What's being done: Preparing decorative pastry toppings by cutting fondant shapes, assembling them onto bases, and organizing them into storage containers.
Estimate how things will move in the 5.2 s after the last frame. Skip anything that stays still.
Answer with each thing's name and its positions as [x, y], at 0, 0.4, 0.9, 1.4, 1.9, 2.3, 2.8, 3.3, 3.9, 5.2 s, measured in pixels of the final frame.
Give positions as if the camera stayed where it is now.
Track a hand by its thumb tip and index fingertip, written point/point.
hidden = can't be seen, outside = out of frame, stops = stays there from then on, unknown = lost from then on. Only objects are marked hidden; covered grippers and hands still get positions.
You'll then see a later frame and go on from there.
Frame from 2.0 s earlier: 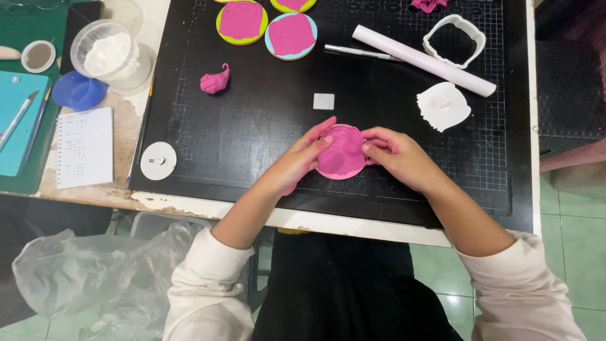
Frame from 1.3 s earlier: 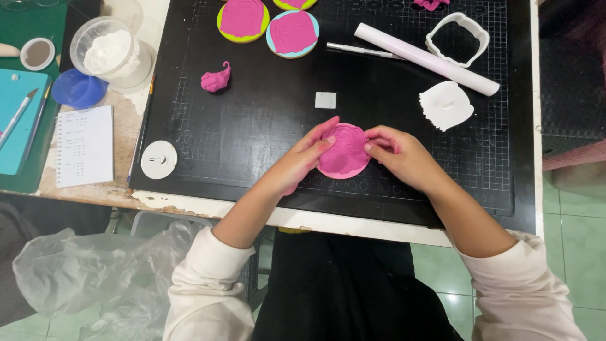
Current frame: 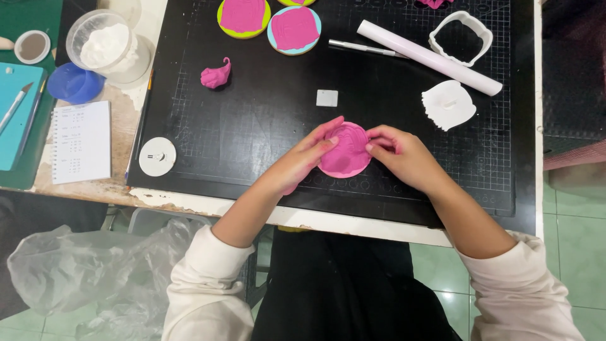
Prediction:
pink round cookie with magenta fondant topping: [344, 150] [344, 150] [344, 150] [343, 149] [342, 149] [341, 148] [344, 149] [344, 149] [344, 149] [347, 188]
left hand: [336, 138]/[342, 117] [334, 140]/[341, 117] [338, 144]/[342, 118] [335, 142]/[339, 115] [335, 136]/[338, 111] [328, 129]/[330, 104] [316, 154]/[318, 121] [306, 144]/[307, 120] [295, 153]/[307, 153] [277, 191]/[312, 158]
right hand: [369, 149]/[360, 136] [368, 149]/[360, 136] [365, 149]/[358, 138] [367, 147]/[361, 135] [365, 147]/[361, 134] [364, 147]/[361, 131] [376, 150]/[372, 114] [365, 160]/[360, 129] [357, 172]/[362, 127] [376, 259]/[416, 194]

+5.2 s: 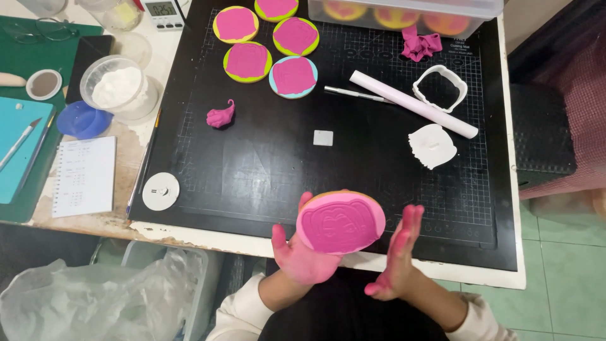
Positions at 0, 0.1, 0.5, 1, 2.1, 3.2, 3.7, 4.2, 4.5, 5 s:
pink round cookie with magenta fondant topping: [341, 223] [341, 224] [343, 228] [337, 221] [326, 199] [286, 163] [286, 160] [281, 164] [288, 131] [342, 44]
white embossing stamp: [432, 146] [432, 146] [432, 146] [432, 146] [432, 146] [352, 144] [172, 155] outside hidden hidden
white rolling pin: [414, 104] [414, 104] [414, 104] [414, 104] [414, 104] [414, 104] [414, 104] [414, 104] [411, 98] [406, 91]
left hand: [275, 225]/[308, 195] [275, 228]/[306, 196] [282, 236]/[308, 201] [284, 237]/[302, 196] [279, 195]/[304, 169] [251, 157]/[267, 144] [238, 148]/[256, 139] [242, 152]/[259, 141] [253, 114]/[266, 108] [326, 8]/[324, 21]
right hand: [369, 292]/[404, 231] [366, 295]/[394, 236] [366, 295]/[388, 237] [343, 309]/[321, 276] [346, 295]/[325, 272] [357, 149]/[359, 144] [183, 167]/[179, 152] [237, 131]/[226, 124] [393, 86]/[393, 69] [409, 105]/[415, 89]

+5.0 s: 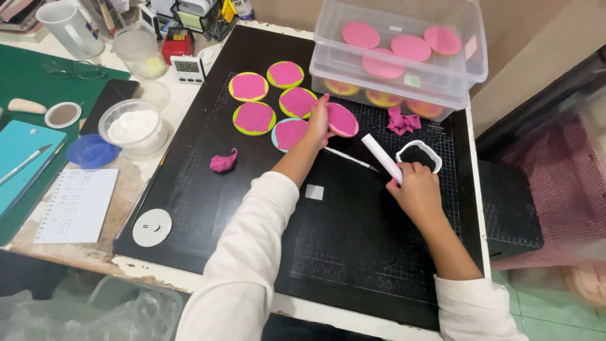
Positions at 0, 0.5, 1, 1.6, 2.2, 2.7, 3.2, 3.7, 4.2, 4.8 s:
white rolling pin: [393, 169] [414, 153] [412, 152] [361, 204] [372, 212] stops
left hand: [328, 92]/[325, 100] [341, 99]/[330, 110] [352, 103]/[336, 100] [242, 133]/[285, 118] [264, 148]/[323, 149] [286, 150]/[302, 172] [344, 206]/[351, 172] [351, 190]/[351, 188] [341, 178]/[346, 194] [295, 149]/[290, 133]
right hand: [395, 180]/[400, 167] [414, 169]/[423, 156] [411, 166]/[421, 153] [356, 201]/[355, 176] [425, 175]/[384, 172] [420, 173]/[396, 196] [335, 212]/[330, 202] [346, 206]/[330, 189] [325, 220]/[318, 203] [367, 222]/[368, 211]

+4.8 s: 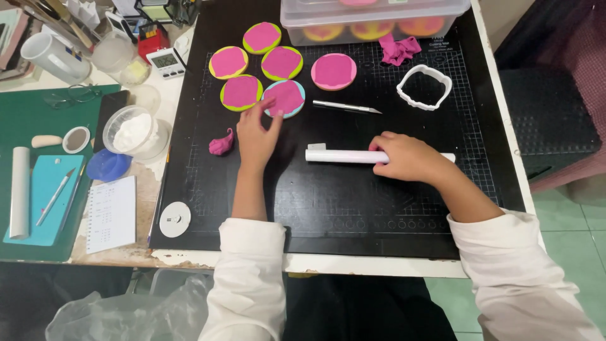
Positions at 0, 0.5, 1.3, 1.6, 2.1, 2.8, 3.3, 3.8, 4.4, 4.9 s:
white rolling pin: [381, 157] [407, 102] [398, 127] [388, 120] [394, 124] [394, 124] [394, 124] [390, 110] stops
small pink fondant lump: [221, 145] [221, 145] [221, 145] [221, 145] [221, 145] [221, 145] [221, 142] [223, 131] [296, 181] [294, 190]
crumpled pink fondant scraps: [400, 50] [400, 50] [400, 50] [400, 50] [400, 50] [395, 43] [330, 155] [330, 155] [347, 168] [350, 174]
left hand: [283, 112]/[274, 97] [282, 117]/[276, 83] [301, 137]/[296, 126] [298, 139]/[295, 133] [296, 136]/[296, 132] [289, 128]/[287, 125] [230, 138]/[200, 122] [237, 133]/[219, 129] [284, 178]/[298, 171] [279, 179]/[296, 181]
right hand: [375, 168]/[375, 157] [414, 119]/[399, 109] [391, 131]/[389, 106] [374, 131]/[380, 103] [397, 80]/[394, 68] [388, 54]/[394, 34] [347, 133]/[340, 108] [397, 140]/[398, 120] [360, 151]/[347, 146] [362, 150]/[343, 160]

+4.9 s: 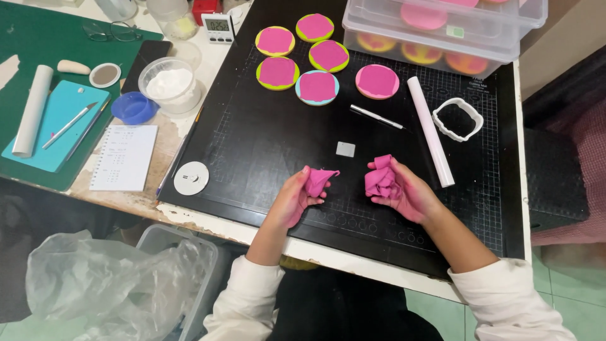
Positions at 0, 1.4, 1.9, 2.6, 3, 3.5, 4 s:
small pink fondant lump: [318, 182] [326, 196] [340, 204] [362, 217] [355, 218] [282, 167] [259, 119]
crumpled pink fondant scraps: [382, 179] [341, 210] [380, 221] [372, 217] [364, 217] [432, 173] [430, 179]
left hand: [307, 168]/[322, 174] [332, 177]/[337, 201] [349, 185]/[386, 189] [372, 216]/[367, 224] [372, 233]/[367, 216] [295, 172]/[295, 157] [257, 139]/[266, 113]
right hand: [393, 160]/[370, 166] [356, 230]/[357, 176] [361, 232]/[365, 205] [358, 240]/[353, 204] [364, 226]/[360, 216] [424, 173]/[420, 167] [415, 157]/[415, 135]

